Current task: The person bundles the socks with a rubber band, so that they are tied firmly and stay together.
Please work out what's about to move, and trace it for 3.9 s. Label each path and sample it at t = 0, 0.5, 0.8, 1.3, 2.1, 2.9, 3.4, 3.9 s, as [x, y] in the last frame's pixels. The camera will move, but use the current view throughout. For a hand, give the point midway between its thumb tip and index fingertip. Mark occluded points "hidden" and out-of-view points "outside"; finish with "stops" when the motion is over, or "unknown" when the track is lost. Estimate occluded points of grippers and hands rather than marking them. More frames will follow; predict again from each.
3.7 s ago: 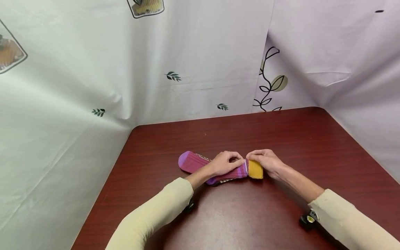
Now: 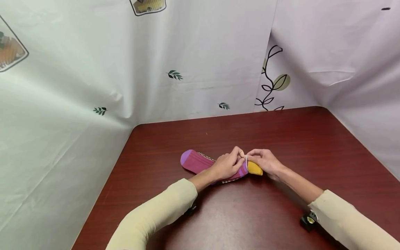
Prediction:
left hand: [242, 160] [243, 164] [243, 166] [243, 167] [242, 164] [216, 165] [200, 162] [191, 161]
right hand: [243, 159] [245, 161] [246, 163] [246, 162] [248, 164] [256, 162] [261, 159] [266, 159]

